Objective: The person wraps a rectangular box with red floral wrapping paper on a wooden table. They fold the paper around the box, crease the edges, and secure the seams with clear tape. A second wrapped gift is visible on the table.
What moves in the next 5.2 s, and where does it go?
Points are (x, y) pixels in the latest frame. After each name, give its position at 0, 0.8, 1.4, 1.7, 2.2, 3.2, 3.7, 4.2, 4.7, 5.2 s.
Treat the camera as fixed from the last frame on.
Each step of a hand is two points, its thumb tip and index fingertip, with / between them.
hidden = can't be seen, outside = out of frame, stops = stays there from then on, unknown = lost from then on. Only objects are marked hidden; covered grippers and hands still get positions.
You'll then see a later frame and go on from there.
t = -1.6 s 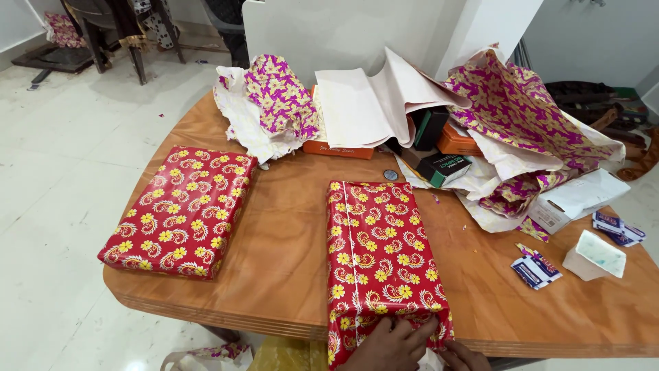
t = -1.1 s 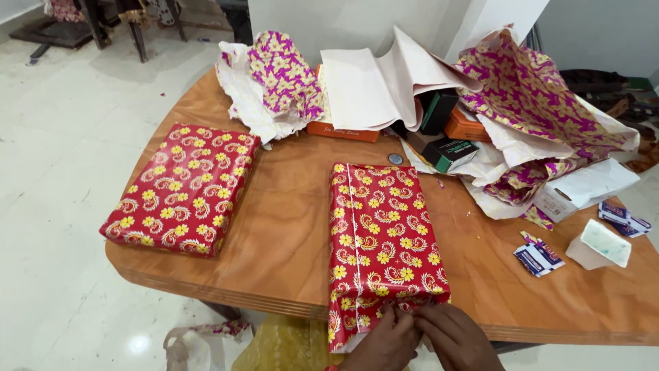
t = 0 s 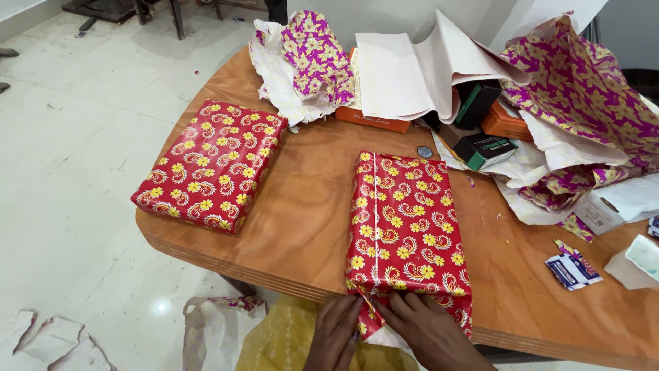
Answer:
left hand: (352, 336)/(358, 301) (356, 325)/(373, 303) (351, 326)/(358, 307) (372, 344)/(360, 306) (349, 337)/(341, 319) (363, 340)/(370, 320) (381, 335)/(384, 319) (360, 333)/(368, 309) (357, 329)/(360, 320) (365, 321)/(360, 295)
right hand: (405, 330)/(379, 298) (394, 360)/(391, 315) (410, 353)/(400, 315) (397, 333)/(381, 293) (381, 335)/(378, 304) (394, 329)/(398, 316) (399, 327)/(395, 307) (391, 334)/(384, 306) (383, 329)/(381, 298) (380, 340)/(377, 320)

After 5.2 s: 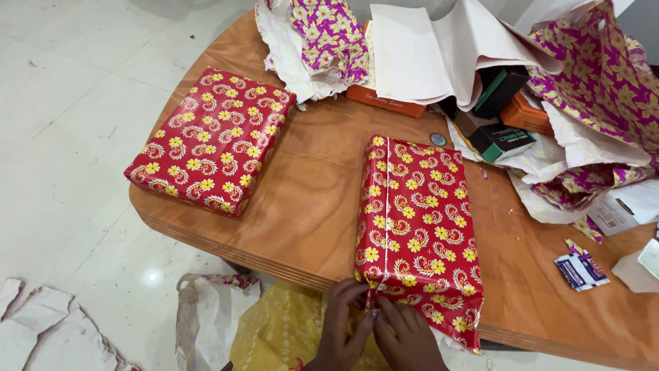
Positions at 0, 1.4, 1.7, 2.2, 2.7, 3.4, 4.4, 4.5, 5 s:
box wrapped in red floral paper: (418, 216) (412, 213) (409, 213) (414, 214) (413, 211) (413, 209) (420, 200) stops
left hand: (368, 312)/(364, 286) (364, 305)/(381, 290) (363, 305)/(379, 291) (369, 306)/(382, 288) (370, 301)/(380, 284) (380, 284)/(379, 278) (372, 248)/(373, 235) (370, 253)/(373, 236) (368, 245)/(371, 237)
right hand: (379, 329)/(377, 310) (467, 344)/(471, 318) (450, 323)/(447, 305) (443, 314)/(438, 300) (445, 305)/(445, 291) (443, 290)/(448, 278) (433, 258)/(446, 256) (435, 259)/(447, 258) (444, 301)/(453, 268)

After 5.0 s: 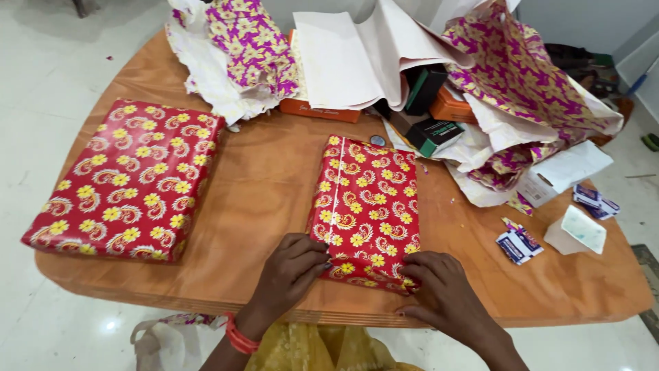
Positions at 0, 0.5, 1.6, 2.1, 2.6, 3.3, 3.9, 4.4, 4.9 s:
left hand: (322, 266)/(323, 258) (322, 265)/(323, 259) (323, 264)/(323, 257) (326, 265)/(322, 261) (330, 274)/(335, 257) (345, 290)/(347, 261) (349, 294)/(360, 263) (363, 298)/(359, 263) (365, 302)/(370, 270)
right hand: (404, 307)/(407, 273) (393, 295)/(405, 273) (395, 276)/(400, 270) (393, 274)/(401, 270) (386, 291)/(380, 270) (375, 296)/(366, 260) (418, 299)/(403, 270) (387, 297)/(377, 266) (400, 296)/(393, 270)

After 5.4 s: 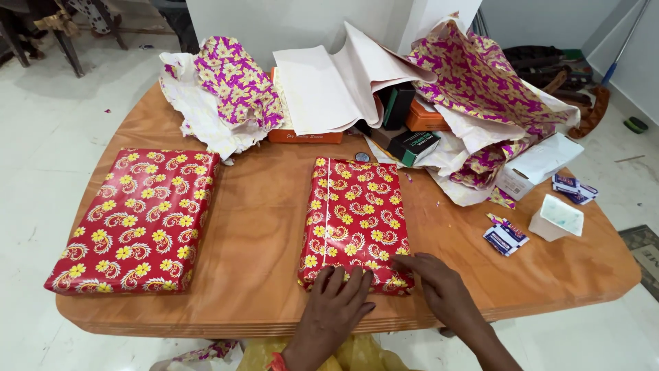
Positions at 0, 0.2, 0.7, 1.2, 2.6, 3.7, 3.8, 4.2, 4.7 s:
right hand: (422, 279)/(397, 261) (439, 282)/(418, 265) (547, 234)/(564, 225) (550, 223)/(557, 220) (418, 275)/(393, 260) (413, 269)/(390, 257) (410, 273)/(387, 259) (379, 274)/(370, 259) (376, 269)/(378, 263)

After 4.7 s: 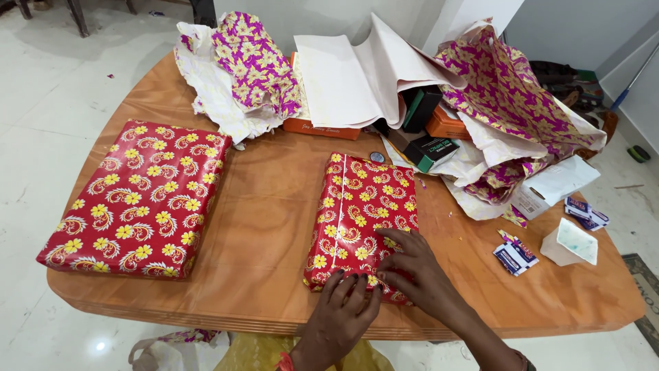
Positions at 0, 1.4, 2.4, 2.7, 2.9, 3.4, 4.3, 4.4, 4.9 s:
left hand: (366, 313)/(376, 289) (369, 310)/(376, 290) (369, 309)/(377, 287) (367, 308)/(375, 286) (368, 310)/(375, 287) (366, 308)/(376, 287) (364, 312)/(376, 291) (364, 312)/(376, 290) (339, 293)/(342, 273)
right hand: (383, 278)/(384, 271) (390, 281)/(394, 273) (395, 275)/(409, 260) (397, 273)/(403, 252) (387, 275)/(401, 252) (377, 276)/(396, 245) (408, 295)/(386, 269) (398, 294)/(380, 276) (400, 291)/(369, 273)

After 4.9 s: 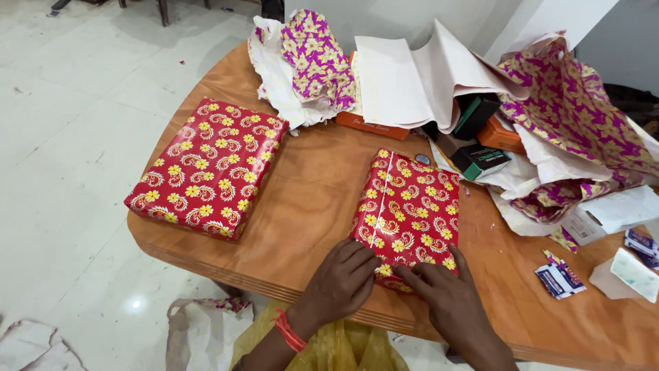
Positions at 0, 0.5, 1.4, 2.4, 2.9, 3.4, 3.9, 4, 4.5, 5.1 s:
box wrapped in red floral paper: (408, 218) (408, 220) (406, 221) (402, 220) (403, 216) (406, 219) (407, 214) (413, 204) (398, 248) (395, 198)
left hand: (370, 279)/(375, 261) (360, 276)/(369, 256) (351, 278)/(362, 263) (352, 279)/(370, 261) (367, 280)/(369, 259) (375, 265)/(369, 256) (371, 256)/(351, 214) (371, 257)/(355, 212) (356, 226)/(347, 183) (317, 202)/(313, 172)
right hand: (429, 290)/(401, 267) (429, 293)/(394, 260) (388, 301)/(375, 264) (439, 296)/(419, 275) (403, 310)/(408, 281) (414, 280)/(421, 255) (418, 270)/(464, 228) (420, 267)/(475, 228) (424, 266)/(473, 216) (392, 202)/(412, 172)

